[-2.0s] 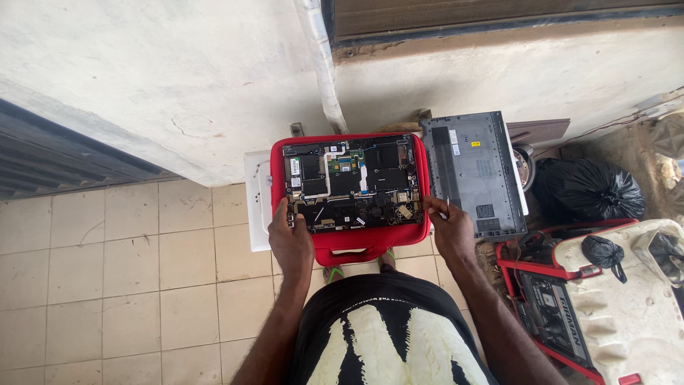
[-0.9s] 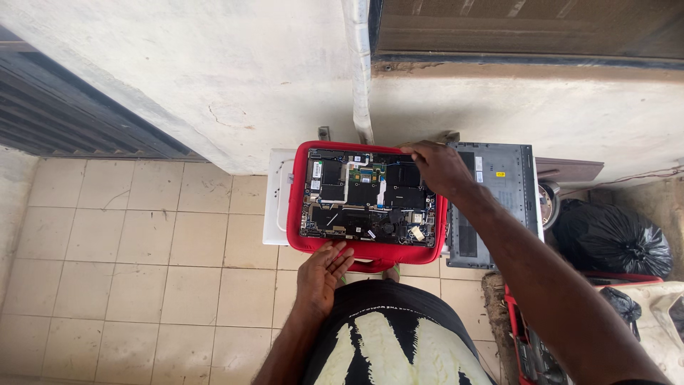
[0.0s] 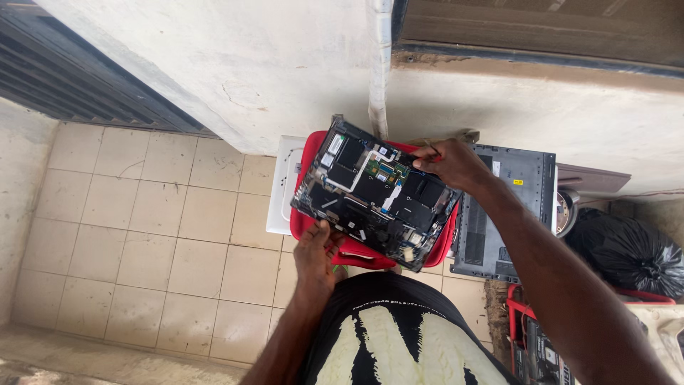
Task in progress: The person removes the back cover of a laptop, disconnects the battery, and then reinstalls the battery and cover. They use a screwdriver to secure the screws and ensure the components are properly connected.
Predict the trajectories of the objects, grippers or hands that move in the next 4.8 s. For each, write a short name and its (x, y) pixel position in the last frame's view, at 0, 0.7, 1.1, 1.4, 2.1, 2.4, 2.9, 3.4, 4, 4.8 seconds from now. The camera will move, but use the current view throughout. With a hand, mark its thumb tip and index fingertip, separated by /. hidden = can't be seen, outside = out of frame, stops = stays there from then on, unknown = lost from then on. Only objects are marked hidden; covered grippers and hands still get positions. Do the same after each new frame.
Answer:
small screwdriver: (431, 153) (413, 207) (404, 237) (396, 259) (388, 204) (384, 180) (378, 142) (442, 162) (448, 234) hidden
left hand: (325, 223)/(328, 222) (367, 145)/(362, 145) (408, 159)/(404, 157) (407, 157)/(409, 156) (396, 154)/(391, 153) (334, 167)/(335, 171) (325, 232)/(335, 237) (318, 230)/(325, 236) (325, 215)/(307, 187) (309, 226)/(312, 216)
right hand: (414, 166)/(415, 162) (388, 249)/(387, 250) (381, 250)/(373, 259) (380, 251)/(368, 259) (390, 246)/(382, 258) (430, 177)/(438, 204) (369, 154)/(373, 152) (419, 162)/(424, 160) (430, 230)/(436, 223) outside

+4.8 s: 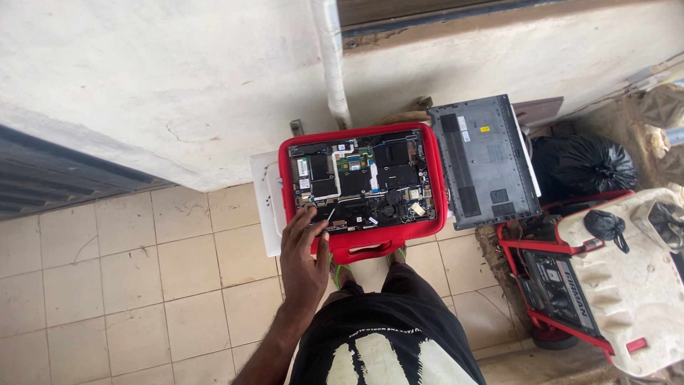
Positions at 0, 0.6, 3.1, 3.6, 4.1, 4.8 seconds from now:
black laptop battery: hidden hidden hidden outside (525, 159) (465, 147)
left hand: (327, 233)/(325, 223) (440, 237)/(446, 229) (409, 212)/(412, 204) (413, 203)/(411, 199) (474, 203)/(463, 193) (412, 176)/(412, 179)
right hand: (643, 333)/(634, 324) outside unknown

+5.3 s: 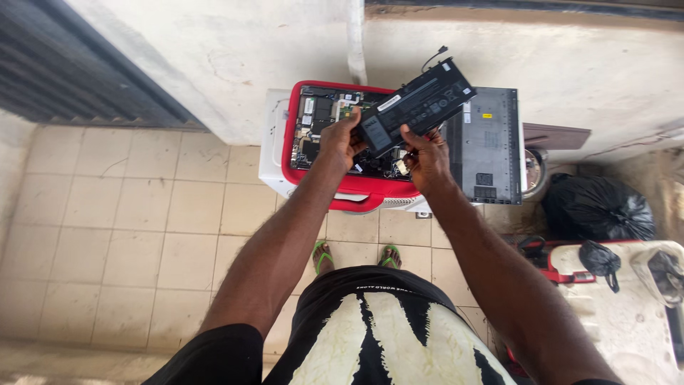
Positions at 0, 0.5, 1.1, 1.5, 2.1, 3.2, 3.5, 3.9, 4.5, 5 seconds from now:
black laptop battery: (416, 108) (409, 116) (390, 121) (386, 128) (382, 128) (373, 168) (370, 174) (362, 179) (375, 143) (399, 133)
small screwdriver: hidden (433, 137) (452, 142) (464, 141) (458, 138) (452, 167) (448, 166) (433, 162) hidden hidden
left hand: (359, 110)/(362, 120) (350, 105)/(351, 114) (334, 100)/(333, 111) (332, 99)/(333, 111) (328, 100)/(331, 111) (341, 146)/(343, 147) (335, 158)/(341, 161) (329, 168)/(333, 182) (335, 146)/(342, 156) (382, 117)/(375, 138)
right hand: (404, 129)/(418, 133) (401, 134)/(410, 141) (421, 132)/(431, 145) (442, 131)/(440, 145) (435, 132)/(433, 141) (426, 163)/(423, 170) (426, 158)/(417, 163) (413, 152)/(402, 160) (377, 159)/(372, 173) (410, 145)/(409, 155)

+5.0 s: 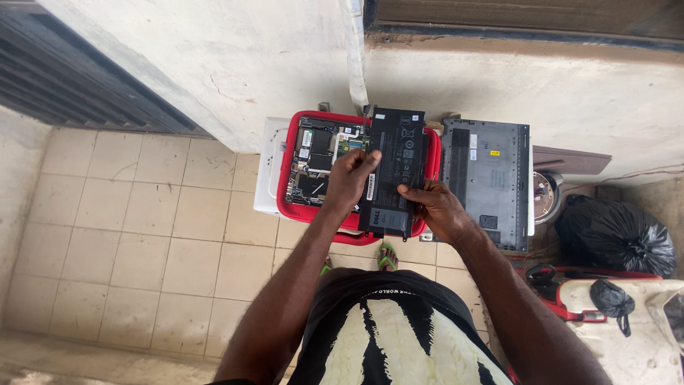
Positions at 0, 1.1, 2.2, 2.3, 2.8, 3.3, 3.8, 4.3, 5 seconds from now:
black laptop battery: (393, 171) (367, 141) (374, 131) (377, 133) (377, 133) (362, 112) (359, 133) (358, 145) (358, 145)
small screwdriver: hidden hidden (460, 148) (463, 150) (468, 147) (449, 128) (437, 146) (430, 158) (428, 156)
left hand: (376, 154)/(368, 173) (341, 148)/(341, 149) (302, 132)/(306, 124) (305, 129)/(311, 124) (310, 137)/(316, 125) (297, 121)/(299, 105) (303, 140)/(306, 115) (302, 152)/(297, 122) (298, 154)/(303, 140)
right hand: (404, 186)/(402, 195) (406, 164)/(404, 170) (431, 143)/(423, 150) (434, 147)/(427, 155) (428, 152)/(425, 150) (411, 138)/(413, 132) (404, 156)/(404, 159) (400, 164)/(403, 166) (401, 163)/(402, 167)

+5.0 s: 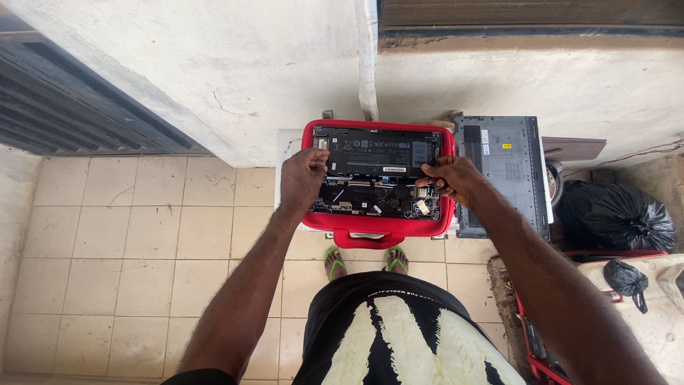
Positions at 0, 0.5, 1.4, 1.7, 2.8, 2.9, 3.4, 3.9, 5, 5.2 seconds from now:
small screwdriver: (453, 157) (446, 159) (444, 159) (446, 158) (449, 159) (448, 159) (450, 157) (446, 156) (431, 155) (417, 158)
left hand: (325, 167)/(329, 153) (324, 175)/(332, 160) (325, 176)/(333, 170) (329, 177)/(333, 174) (327, 172)/(334, 166) (326, 172)/(334, 166) (324, 172)/(334, 164) (327, 173)/(332, 166) stops
right hand: (426, 166)/(427, 170) (423, 168)/(426, 167) (432, 164)/(436, 172) (437, 164)/(440, 173) (436, 168)/(441, 171) (436, 169)/(441, 171) (439, 167)/(441, 172) (436, 168)/(440, 171) (423, 178)/(414, 165) (408, 181)/(404, 167)

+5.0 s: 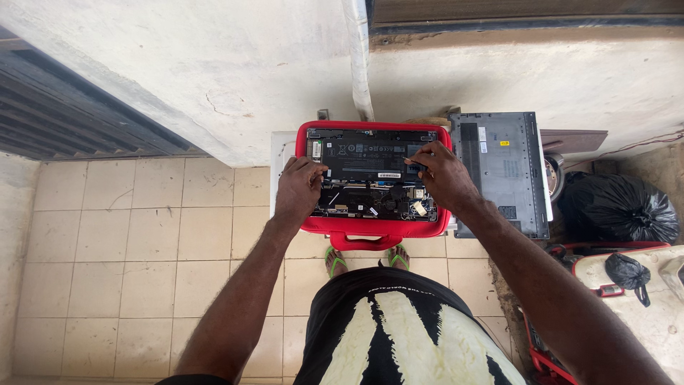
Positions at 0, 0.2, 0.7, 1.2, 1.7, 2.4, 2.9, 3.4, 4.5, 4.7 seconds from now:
small screwdriver: (425, 153) (412, 156) hidden hidden hidden hidden hidden hidden hidden hidden
left hand: (319, 177)/(325, 170) (314, 176)/(320, 170) (316, 184)/(314, 173) (294, 185)/(294, 180) (304, 191)/(304, 182) (317, 181)/(318, 175) (318, 182)/(321, 180) stops
right hand: (418, 176)/(409, 163) (403, 179)/(398, 165) (347, 185)/(344, 170) (326, 181)/(327, 176) (328, 177)/(332, 173) (330, 178)/(332, 173) (335, 187)/(334, 178) (331, 182)/(334, 176) stops

